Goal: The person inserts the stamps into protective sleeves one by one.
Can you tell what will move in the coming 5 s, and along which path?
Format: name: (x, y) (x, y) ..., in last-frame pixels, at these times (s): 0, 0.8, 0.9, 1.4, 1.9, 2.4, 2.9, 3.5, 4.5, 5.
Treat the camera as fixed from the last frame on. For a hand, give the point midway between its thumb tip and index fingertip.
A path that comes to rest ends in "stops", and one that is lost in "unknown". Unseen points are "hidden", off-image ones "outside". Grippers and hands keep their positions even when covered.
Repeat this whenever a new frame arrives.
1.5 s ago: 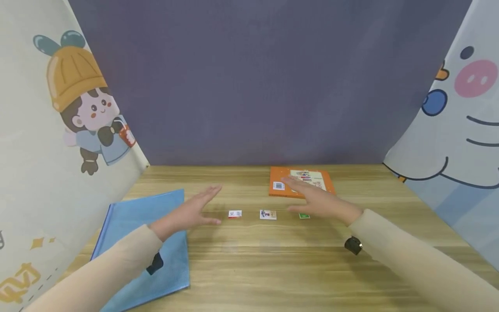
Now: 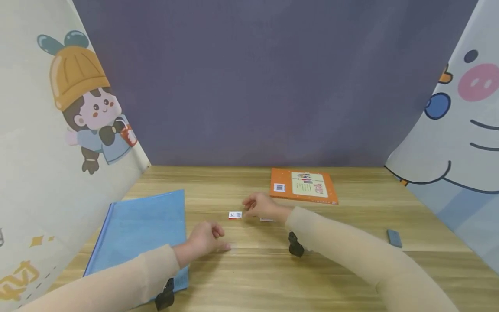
white stamp with red edge: (235, 215) (235, 216) (236, 215) (236, 215) (236, 210) (246, 197) (260, 181) (278, 177) (282, 170) (280, 173)
clear protective sleeve: (232, 248) (232, 246) (232, 245) (231, 245) (226, 238) (232, 218) (238, 201) (253, 185) (264, 178) (264, 177)
left hand: (227, 245) (229, 247) (229, 248) (228, 249) (227, 241) (233, 221) (241, 197) (255, 185) (265, 176) (266, 177)
right hand: (244, 212) (240, 216) (240, 217) (241, 218) (241, 213) (250, 199) (265, 182) (283, 180) (288, 174) (286, 176)

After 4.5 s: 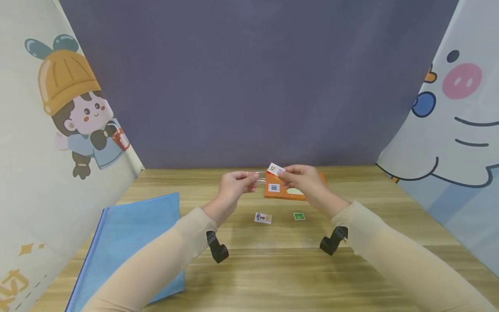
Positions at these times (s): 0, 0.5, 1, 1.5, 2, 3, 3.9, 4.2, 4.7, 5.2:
white stamp with red edge: (276, 170) (274, 172) (274, 174) (273, 175) (271, 177) stops
right hand: (282, 174) (280, 176) (281, 178) (279, 179) stops

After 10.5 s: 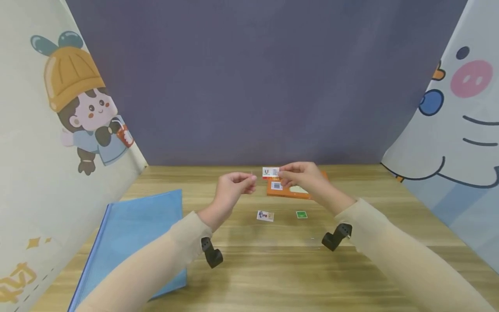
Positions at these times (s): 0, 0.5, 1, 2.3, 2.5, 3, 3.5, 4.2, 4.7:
white stamp with red edge: (271, 172) (271, 173) (269, 172) (269, 173) (268, 174) (267, 173) (266, 174) (264, 182) (255, 186)
clear protective sleeve: (271, 173) (271, 174) (269, 174) (269, 175) (268, 174) (267, 175) (266, 176) (264, 183) (255, 186)
left hand: (258, 179) (263, 178) (264, 177) (266, 178) (266, 178) (264, 178) (263, 180) (261, 186) (252, 187)
right hand: (280, 173) (281, 174) (280, 174) (278, 175) (278, 175) (277, 174) (276, 175) (273, 177) (264, 182)

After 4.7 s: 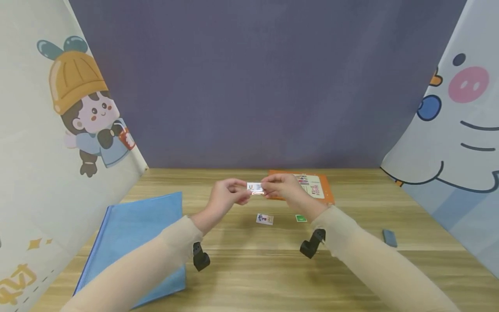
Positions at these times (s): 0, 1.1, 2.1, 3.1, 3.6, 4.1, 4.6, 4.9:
white stamp with red edge: (255, 188) (238, 207) (236, 229) stops
clear protective sleeve: (255, 189) (238, 208) (236, 230) stops
left hand: (251, 190) (236, 209) (235, 233) (235, 234) (232, 225) (248, 233) (268, 246) (269, 249)
right hand: (264, 185) (245, 207) (244, 232) (244, 232) (259, 213) (269, 217) (270, 220) (270, 221)

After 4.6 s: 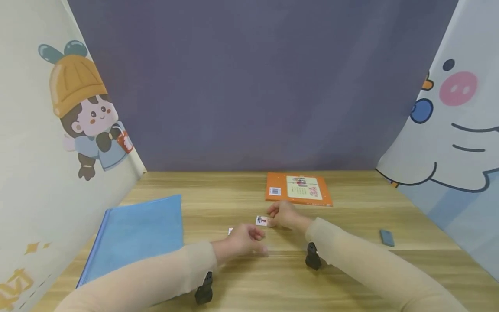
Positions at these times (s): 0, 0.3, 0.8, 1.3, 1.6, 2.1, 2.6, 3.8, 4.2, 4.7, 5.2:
stamp with blue figure illustration: (264, 221) (264, 220) (264, 219) (265, 218) (265, 218) (266, 216) (266, 211) (277, 187) (280, 180) stops
clear protective sleeve: (264, 253) (264, 253) (270, 253) (270, 252) (270, 253) (269, 241) (268, 229) (265, 199) (260, 185) (258, 183) (263, 183)
left hand: (268, 247) (269, 250) (269, 253) (269, 254) (271, 256) (271, 242) (267, 225) (266, 198) (263, 193) (262, 190) (263, 187)
right hand: (270, 221) (270, 223) (271, 224) (271, 224) (273, 222) (270, 219) (271, 213) (281, 191) (285, 185) stops

